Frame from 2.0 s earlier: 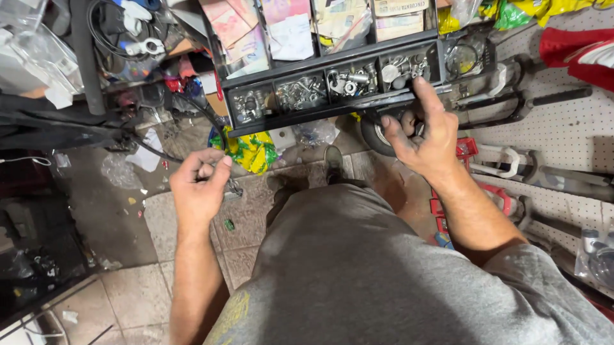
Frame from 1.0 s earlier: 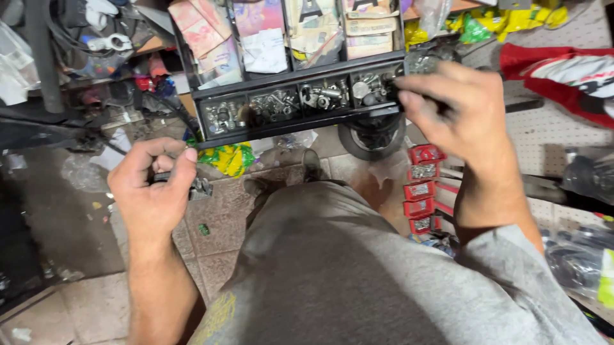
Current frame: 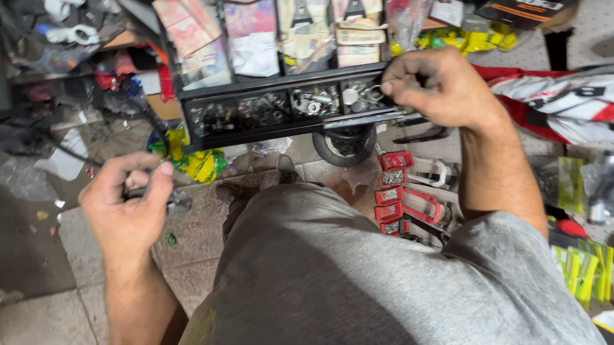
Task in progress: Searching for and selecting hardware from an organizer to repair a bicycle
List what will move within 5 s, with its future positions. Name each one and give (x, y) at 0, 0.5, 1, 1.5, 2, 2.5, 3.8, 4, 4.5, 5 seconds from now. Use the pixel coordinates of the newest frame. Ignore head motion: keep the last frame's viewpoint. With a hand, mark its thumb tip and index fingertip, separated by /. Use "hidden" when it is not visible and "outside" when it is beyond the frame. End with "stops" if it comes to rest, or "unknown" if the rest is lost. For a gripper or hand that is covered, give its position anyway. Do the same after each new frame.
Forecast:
black compartment cash drawer: (280, 53) (280, 53) (280, 53) (280, 53) (280, 53) (280, 53) (268, 108) (274, 105) (282, 99) (282, 99)
black ribbed bicycle pedal: (420, 79) (415, 88) (391, 99) (391, 119) (384, 119) (383, 122) hidden hidden (434, 129) (361, 105)
small black bicycle part: (165, 197) (154, 190) (206, 138) (221, 137) (235, 135) (249, 134) hidden hidden hidden (205, 145)
left hand: (162, 162)/(154, 162) (162, 154)/(156, 152) (235, 131)/(233, 126) (245, 143)/(255, 126) (288, 134)/(293, 111) (282, 137)/(282, 128) (243, 219)/(246, 210) (241, 219)/(244, 209) (246, 211)/(249, 201) (261, 132)/(254, 120)
right hand: (383, 91)/(386, 90) (371, 89)/(377, 84) (356, 96)/(372, 96) (363, 117)/(366, 98) (361, 120)/(363, 100) (358, 120)/(360, 102) (332, 199)/(334, 201) (334, 200)/(335, 205) (405, 136)/(400, 119) (347, 127)/(318, 77)

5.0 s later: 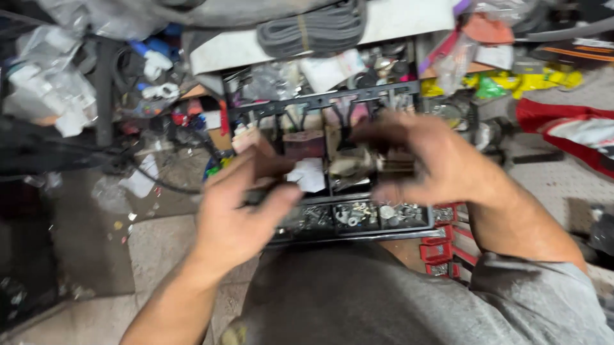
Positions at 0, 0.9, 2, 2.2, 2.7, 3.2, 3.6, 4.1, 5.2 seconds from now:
black ribbed bicycle pedal: (395, 163) (367, 208) (370, 210) (369, 210) (366, 206) (367, 204) (366, 202) (372, 199) (376, 196)
left hand: (302, 187)/(297, 176) (328, 113)/(329, 92) (344, 106)/(335, 90) (366, 117)/(364, 80) (359, 114)/(354, 96) (385, 117)/(398, 64) (373, 117)/(365, 85) (372, 114)/(370, 83) (385, 95)/(382, 68)
right hand: (381, 182)/(356, 137) (368, 221)/(360, 189) (373, 224)/(365, 195) (371, 223)/(365, 193) (372, 226)/(365, 194) (364, 216)/(363, 191) (366, 216)/(363, 188) (365, 213)/(365, 185) (364, 210)/(366, 186)

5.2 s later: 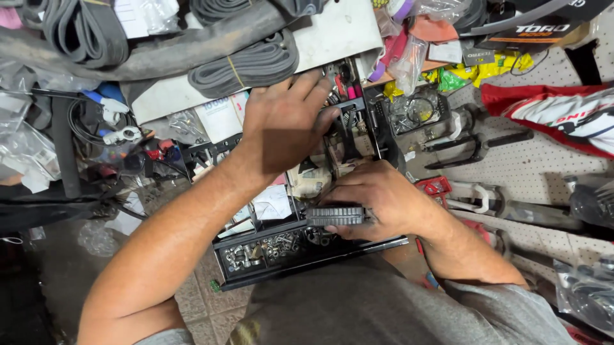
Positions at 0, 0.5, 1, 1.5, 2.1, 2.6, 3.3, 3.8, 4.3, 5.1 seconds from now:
black ribbed bicycle pedal: (336, 216) (340, 216) (340, 216) (337, 211) (345, 205) (354, 198) (353, 201) (358, 196) stops
folded white banknote bundle: (222, 117) (222, 117) (244, 109) (264, 101) (295, 93) (321, 87) stops
clear plastic parts bag: (182, 127) (182, 127) (182, 127) (189, 125) (284, 86) (265, 97) (278, 98) (291, 92) (296, 101) (288, 106)
left hand: (334, 111)/(326, 86) (313, 113)/(307, 96) (278, 119)/(274, 100) (265, 126)/(265, 99) (370, 98)/(358, 66) (289, 136)/(293, 127) (236, 127)/(242, 119) (309, 135)/(310, 100) (257, 132)/(224, 104) (316, 140)/(298, 100)
right hand: (326, 232)/(326, 207) (331, 227)/(327, 208) (331, 230)/(325, 209) (328, 226)/(326, 209) (327, 223)/(333, 205) (334, 219)/(338, 200) (333, 221)/(338, 200) (337, 216)/(352, 203) (338, 216)/(345, 200) (336, 216)/(359, 208)

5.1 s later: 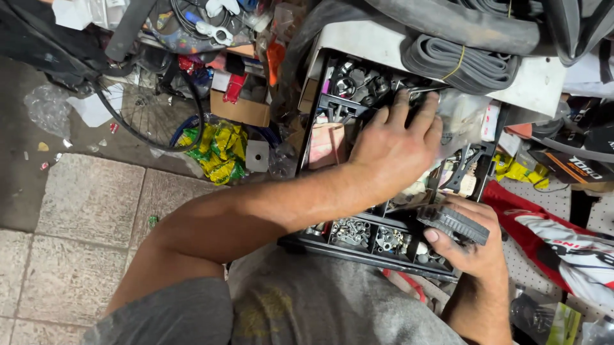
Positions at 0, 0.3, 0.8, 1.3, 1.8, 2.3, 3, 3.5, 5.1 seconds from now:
clear plastic parts bag: (460, 120) (466, 136) stops
left hand: (421, 156)/(436, 115) (453, 156)/(452, 111) (349, 107)/(355, 95) (371, 136)/(393, 108) (432, 159)/(430, 116) (431, 163)/(427, 118) (418, 143)/(399, 99) (418, 146)/(409, 105) (410, 134)/(421, 106)
right hand: (427, 232)/(444, 235) (426, 234)/(443, 238) (427, 237)/(426, 220) (430, 236)/(426, 218) (426, 233)/(428, 218) (423, 234)/(427, 219) (424, 236)/(427, 219) (424, 233)/(428, 221) (425, 236)/(428, 225)

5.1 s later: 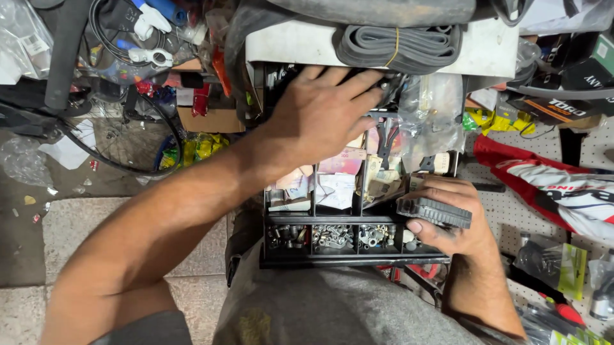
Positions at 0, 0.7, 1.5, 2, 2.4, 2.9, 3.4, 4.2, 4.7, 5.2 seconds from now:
black ribbed bicycle pedal: (436, 212) (440, 214) (437, 213) (435, 213) (435, 213) (430, 211) (435, 211) (454, 220) (449, 218) (420, 202)
folded white banknote bundle: (439, 94) (439, 94) (439, 94) (439, 94) (439, 94) (439, 94) (439, 94) (439, 94) (398, 96) (435, 111)
clear plastic parts bag: (430, 117) (430, 117) (430, 117) (430, 117) (430, 117) (430, 117) (430, 117) (417, 113) (348, 91) (371, 96)
left hand: (375, 124)/(380, 91) (298, 128)/(338, 84) (345, 109)/(346, 82) (341, 110)/(342, 95) (355, 121)/(367, 95) (358, 118)/(370, 100) (352, 102)/(366, 85) (401, 121)/(419, 99) (339, 89)/(351, 78) (396, 126)/(413, 101)
right hand: (410, 225)/(413, 211) (413, 223)/(408, 203) (412, 224)/(406, 203) (411, 223)/(407, 205) (411, 224)/(406, 207) (412, 223)/(414, 215) (419, 227)/(414, 213) (429, 235)/(435, 223) (436, 230)/(423, 215) (414, 209)/(423, 197)

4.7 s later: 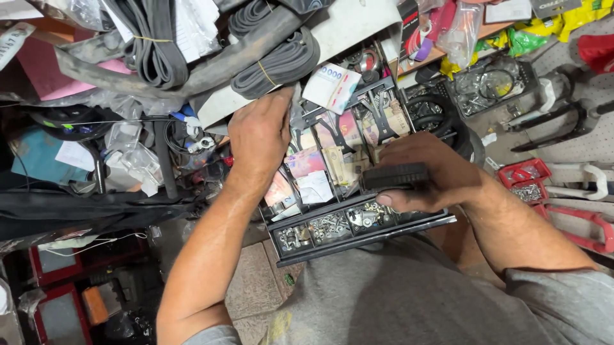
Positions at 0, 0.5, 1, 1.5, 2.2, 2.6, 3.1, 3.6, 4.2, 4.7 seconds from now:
black compartment cash drawer: (321, 155) (321, 155) (321, 155) (321, 155) (321, 155) (321, 155) (321, 155) (321, 155) (310, 132) (306, 106)
black ribbed bicycle pedal: (394, 176) (356, 173) (368, 169) (374, 168) (376, 165) (371, 165) (366, 167) (425, 167) (425, 157) (436, 117)
small black bicycle part: hidden hidden hidden hidden hidden hidden hidden hidden (259, 260) (285, 175)
folded white banknote bundle: (331, 87) (341, 88) (362, 63) (359, 66) (359, 66) (359, 66) (359, 66) (359, 66) hidden hidden
clear plastic parts bag: (294, 105) (312, 99) (332, 93) (353, 86) (349, 79) (345, 76) (345, 76) (345, 76) hidden hidden
left hand: (287, 108)/(292, 95) (331, 114)/(333, 88) (361, 83)/(349, 68) (365, 98)/(341, 61) (346, 106)/(335, 78) (337, 113)/(320, 81) (341, 108)/(329, 79) (328, 126)/(328, 99) (293, 258)/(300, 242) (306, 171)/(304, 162)
right hand: (376, 194)/(371, 183) (355, 182)/(356, 168) (357, 188)/(361, 171) (359, 184)/(357, 171) (360, 184)/(364, 173) (361, 182)/(376, 173) (360, 183)/(361, 172) (401, 188)/(406, 175) (398, 166)/(402, 157) (406, 124)/(411, 109)

